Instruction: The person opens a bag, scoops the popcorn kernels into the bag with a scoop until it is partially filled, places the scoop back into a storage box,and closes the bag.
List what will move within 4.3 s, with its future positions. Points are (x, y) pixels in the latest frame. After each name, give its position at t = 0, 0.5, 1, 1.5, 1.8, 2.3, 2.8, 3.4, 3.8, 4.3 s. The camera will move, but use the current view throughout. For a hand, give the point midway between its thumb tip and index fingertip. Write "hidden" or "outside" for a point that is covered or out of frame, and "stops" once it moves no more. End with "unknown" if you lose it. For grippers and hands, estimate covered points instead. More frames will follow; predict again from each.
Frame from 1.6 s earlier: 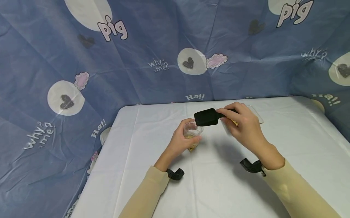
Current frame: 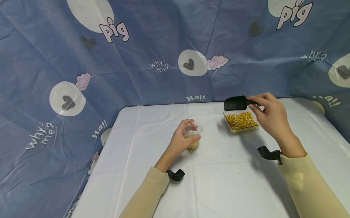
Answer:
black plastic scoop: (239, 103) (241, 106) (241, 110) (239, 116) (240, 117) (246, 116) (250, 115) (256, 113) (257, 115) (256, 116)
right hand: (244, 102) (246, 105) (246, 109) (242, 115) (243, 116) (250, 115) (253, 115) (259, 112) (259, 114) (258, 115)

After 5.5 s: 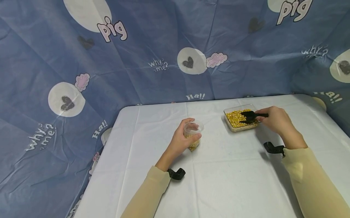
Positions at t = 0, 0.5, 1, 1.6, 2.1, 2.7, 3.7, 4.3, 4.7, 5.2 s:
black plastic scoop: (251, 116) (249, 116) (250, 115) (249, 112) (250, 110) (249, 107) (241, 107) (233, 110) (227, 111) (221, 115)
right hand: (252, 115) (249, 114) (250, 113) (252, 111) (253, 108) (253, 105) (246, 105) (237, 108) (232, 110) (225, 113)

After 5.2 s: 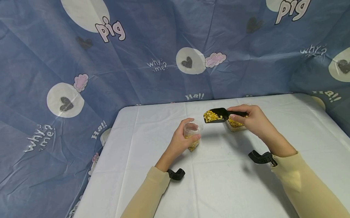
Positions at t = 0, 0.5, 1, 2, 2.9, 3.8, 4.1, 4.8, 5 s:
black plastic scoop: (220, 115) (213, 119) (209, 123) (206, 123) (204, 124) (206, 121) (214, 113) (234, 104) (237, 105)
right hand: (224, 113) (218, 117) (213, 121) (210, 122) (208, 124) (211, 119) (221, 112) (240, 103) (243, 103)

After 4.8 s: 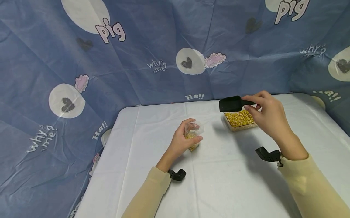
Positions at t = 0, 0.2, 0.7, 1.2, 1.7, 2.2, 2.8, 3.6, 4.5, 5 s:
black plastic scoop: (234, 104) (237, 105) (242, 108) (241, 116) (242, 117) (247, 115) (255, 113) (258, 115) (252, 116) (250, 117)
right hand: (239, 103) (242, 103) (246, 107) (244, 113) (245, 115) (250, 114) (258, 111) (262, 112) (255, 115) (250, 116)

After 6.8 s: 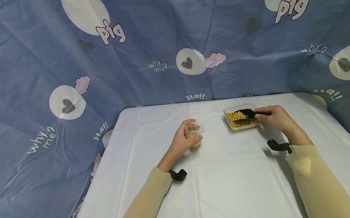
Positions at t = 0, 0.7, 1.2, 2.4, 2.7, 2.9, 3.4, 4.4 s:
black plastic scoop: (248, 114) (249, 111) (250, 109) (241, 105) (237, 106) (235, 107) (229, 109) (216, 119)
right hand: (250, 113) (252, 109) (253, 107) (246, 103) (242, 104) (240, 105) (234, 107) (220, 116)

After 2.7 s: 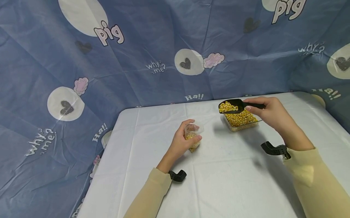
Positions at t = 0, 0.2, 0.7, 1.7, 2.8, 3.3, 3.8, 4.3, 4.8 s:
black plastic scoop: (236, 106) (233, 107) (228, 109) (215, 119) (206, 123) (206, 123) stops
right hand: (241, 104) (238, 105) (233, 107) (219, 116) (210, 121) (209, 121) stops

